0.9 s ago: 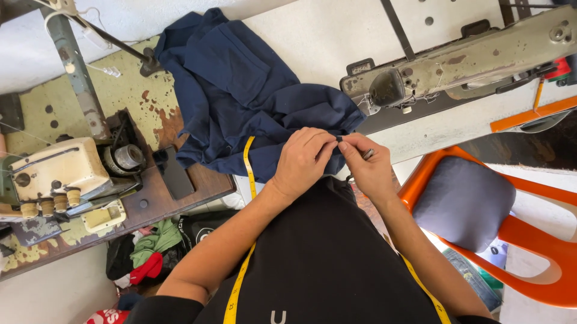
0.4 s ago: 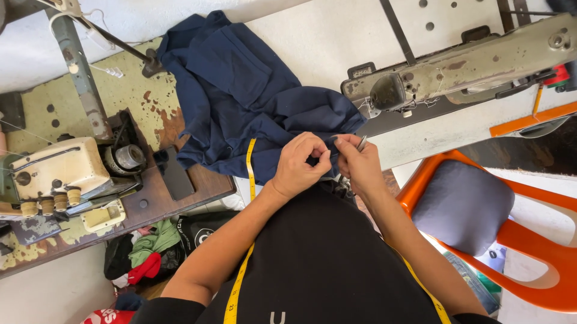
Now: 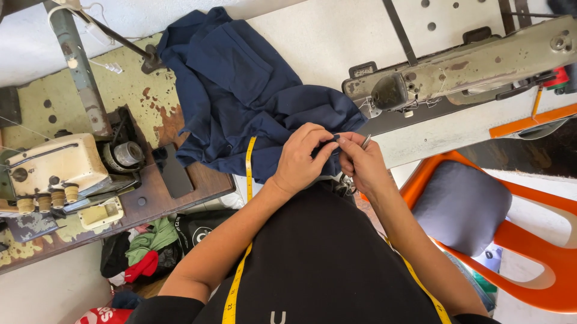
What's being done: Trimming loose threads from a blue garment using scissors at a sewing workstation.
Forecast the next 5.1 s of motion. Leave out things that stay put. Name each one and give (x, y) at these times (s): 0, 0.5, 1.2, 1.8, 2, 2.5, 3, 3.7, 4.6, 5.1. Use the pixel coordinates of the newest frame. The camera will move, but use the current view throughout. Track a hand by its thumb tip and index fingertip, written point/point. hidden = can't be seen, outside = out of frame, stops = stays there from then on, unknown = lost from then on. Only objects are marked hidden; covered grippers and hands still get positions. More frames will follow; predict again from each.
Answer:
navy blue garment: (249, 100) (248, 99) (250, 101) (260, 101) (266, 102) (270, 102) (268, 104) stops
small metal thread scissors: (365, 142) (365, 139) (367, 140) (379, 162) (383, 169) (380, 176) (382, 172) stops
left hand: (335, 139)/(330, 139) (330, 141)/(324, 143) (328, 146)/(327, 143) (350, 158)/(352, 159) (353, 165)/(355, 165) (357, 169)/(355, 169) (343, 162)/(343, 164) (345, 163)/(344, 167) (345, 163)/(344, 168) (338, 164)/(339, 167)
right hand: (341, 139)/(334, 137) (340, 138)/(335, 137) (343, 133)/(336, 132) (357, 156)/(350, 166) (360, 167)/(356, 166) (355, 175)/(353, 169) (358, 170)/(355, 165) (351, 170)/(350, 167) stops

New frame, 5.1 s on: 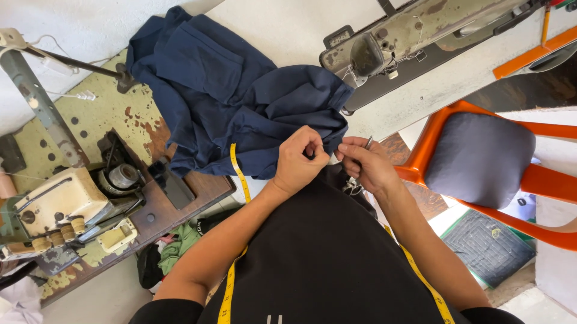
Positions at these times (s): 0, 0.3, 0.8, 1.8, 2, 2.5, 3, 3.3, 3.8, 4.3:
navy blue garment: (231, 98) (230, 98) (223, 99) (214, 104) (216, 106) (211, 102) (216, 102) (215, 103) (212, 101) (211, 99)
small metal thread scissors: (368, 144) (363, 142) (363, 130) (338, 141) (340, 136) (346, 122) (353, 122) (349, 117) (349, 115) (341, 112)
left hand: (320, 147)/(319, 149) (328, 152)/(326, 155) (315, 140)/(318, 133) (296, 134)/(296, 137) (294, 129)/(294, 132) (299, 135)/(293, 142) (311, 131)/(308, 130) (310, 129)/(306, 129) (298, 127)/(302, 130) (272, 130)/(269, 129)
right hand: (340, 146)/(337, 143) (335, 145)/(332, 144) (339, 124)/(334, 127) (322, 141)/(318, 138) (318, 136)/(316, 135) (316, 117)/(314, 126) (326, 118)/(324, 130) (320, 113)/(320, 127) (320, 108)/(319, 124) (316, 115)/(323, 131)

